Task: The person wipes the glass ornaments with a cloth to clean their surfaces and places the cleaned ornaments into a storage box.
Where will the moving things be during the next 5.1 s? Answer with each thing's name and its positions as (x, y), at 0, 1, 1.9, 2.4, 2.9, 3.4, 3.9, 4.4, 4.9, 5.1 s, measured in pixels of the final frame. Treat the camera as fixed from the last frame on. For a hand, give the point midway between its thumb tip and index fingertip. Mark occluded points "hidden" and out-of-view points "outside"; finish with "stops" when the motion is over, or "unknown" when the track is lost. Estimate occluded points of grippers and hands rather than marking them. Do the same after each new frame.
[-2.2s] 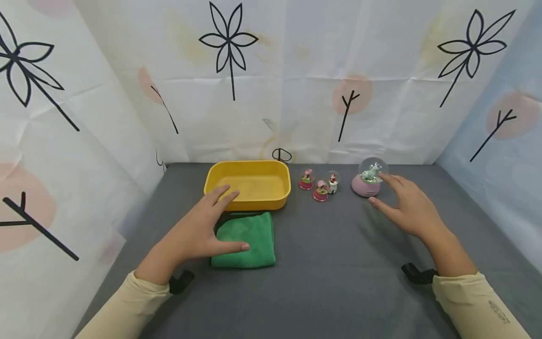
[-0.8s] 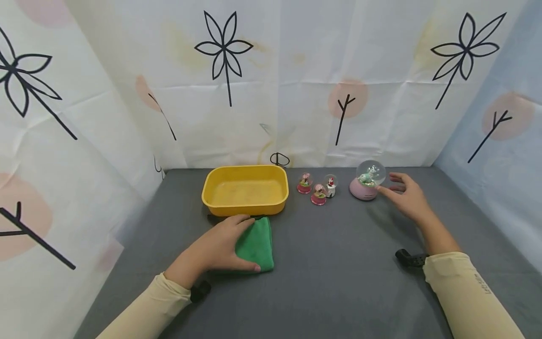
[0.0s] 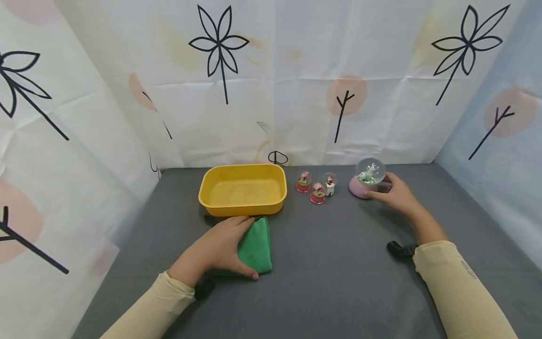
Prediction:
green cleaning cloth: (247, 246) (247, 246) (249, 248) (249, 248) (249, 247) (251, 229) (266, 219) (270, 212) (265, 214) (264, 216)
large snow globe with pink base: (367, 179) (367, 179) (367, 178) (368, 180) (378, 172) (353, 190) (321, 209) (303, 200) (295, 200) (294, 203)
left hand: (255, 245) (256, 247) (254, 249) (255, 247) (256, 245) (258, 225) (272, 217) (283, 203) (281, 198) (280, 199)
right hand: (372, 183) (367, 186) (365, 186) (366, 186) (379, 179) (352, 200) (323, 215) (304, 202) (295, 205) (293, 207)

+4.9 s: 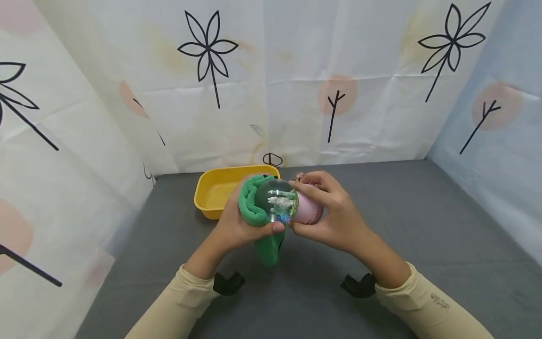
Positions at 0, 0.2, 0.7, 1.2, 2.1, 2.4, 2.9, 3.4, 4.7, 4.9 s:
large snow globe with pink base: (289, 202) (288, 204) (292, 212) (285, 208) (286, 204) (286, 202) (283, 195) (278, 196) (286, 201) (288, 201)
left hand: (275, 200) (274, 201) (279, 204) (269, 198) (248, 188) (254, 190) (261, 193) (248, 185) (268, 195) (270, 195)
right hand: (289, 206) (287, 208) (289, 221) (291, 217) (290, 214) (292, 211) (302, 197) (291, 211) (302, 196) (301, 194)

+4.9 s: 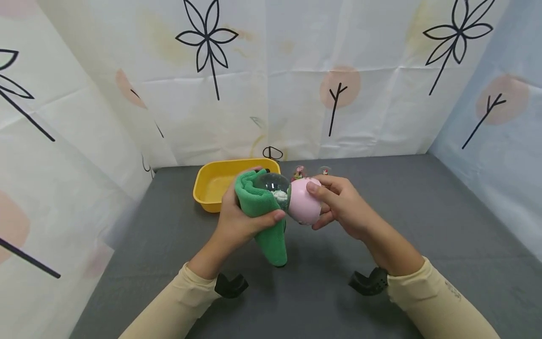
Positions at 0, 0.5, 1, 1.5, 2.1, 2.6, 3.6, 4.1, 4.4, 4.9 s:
green cleaning cloth: (263, 209) (257, 202) (257, 203) (254, 202) (252, 201) (252, 203) (255, 205) (248, 199) stops
large snow globe with pink base: (288, 196) (282, 193) (283, 194) (281, 192) (277, 193) (278, 197) (280, 199) (273, 191) stops
left hand: (270, 189) (262, 183) (261, 185) (257, 183) (258, 183) (261, 185) (265, 186) (254, 181) stops
right hand: (302, 189) (299, 199) (299, 203) (294, 202) (291, 203) (290, 209) (295, 202) (288, 196) (287, 203) (284, 209)

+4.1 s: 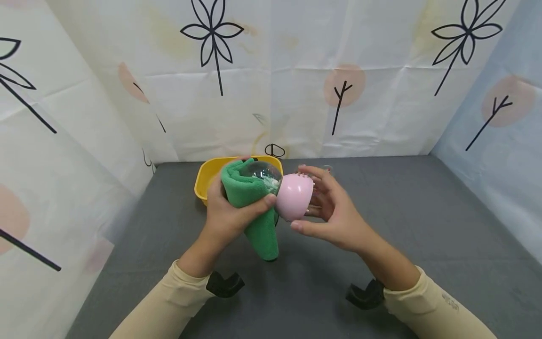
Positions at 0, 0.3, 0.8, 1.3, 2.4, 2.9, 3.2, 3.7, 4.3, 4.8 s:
green cleaning cloth: (253, 198) (252, 198) (254, 199) (258, 199) (260, 207) (252, 203) (253, 202) stops
large snow globe with pink base: (279, 189) (278, 190) (279, 192) (281, 193) (287, 197) (281, 194) (279, 194) (276, 191) (275, 193) (280, 193)
left hand: (260, 179) (259, 178) (261, 179) (265, 180) (270, 186) (265, 183) (264, 183) (259, 179) stops
right hand: (294, 195) (295, 202) (291, 208) (294, 207) (300, 202) (295, 192) (295, 191) (289, 210) (290, 208) (295, 207)

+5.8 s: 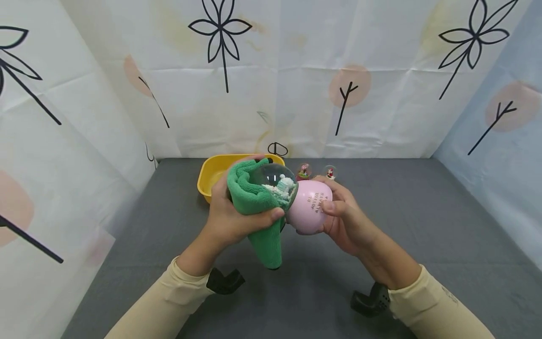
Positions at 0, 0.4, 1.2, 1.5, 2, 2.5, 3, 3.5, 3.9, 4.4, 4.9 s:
green cleaning cloth: (257, 206) (260, 207) (260, 204) (254, 197) (259, 199) (263, 202) (265, 202) (266, 203) (268, 206) (272, 210) (271, 213)
large snow globe with pink base: (292, 197) (295, 201) (297, 206) (307, 191) (328, 177) (339, 185) (333, 187) (322, 190) (306, 198) stops
left hand: (270, 184) (273, 184) (269, 181) (259, 174) (267, 178) (271, 181) (273, 182) (274, 182) (279, 183) (279, 178) (269, 185)
right hand: (309, 196) (307, 202) (298, 206) (307, 188) (331, 169) (340, 172) (336, 173) (324, 189) (304, 201) stops

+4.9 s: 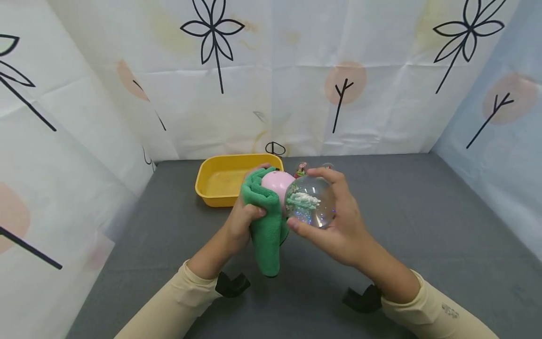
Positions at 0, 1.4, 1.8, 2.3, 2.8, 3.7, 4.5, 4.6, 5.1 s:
green cleaning cloth: (267, 214) (270, 210) (267, 205) (272, 207) stops
large snow globe with pink base: (301, 198) (299, 193) (299, 188) (300, 186) (302, 190) (306, 192) (298, 184) stops
right hand: (299, 197) (295, 211) (302, 195) (303, 189) (301, 197) (306, 211) (311, 185) (310, 187) (302, 190)

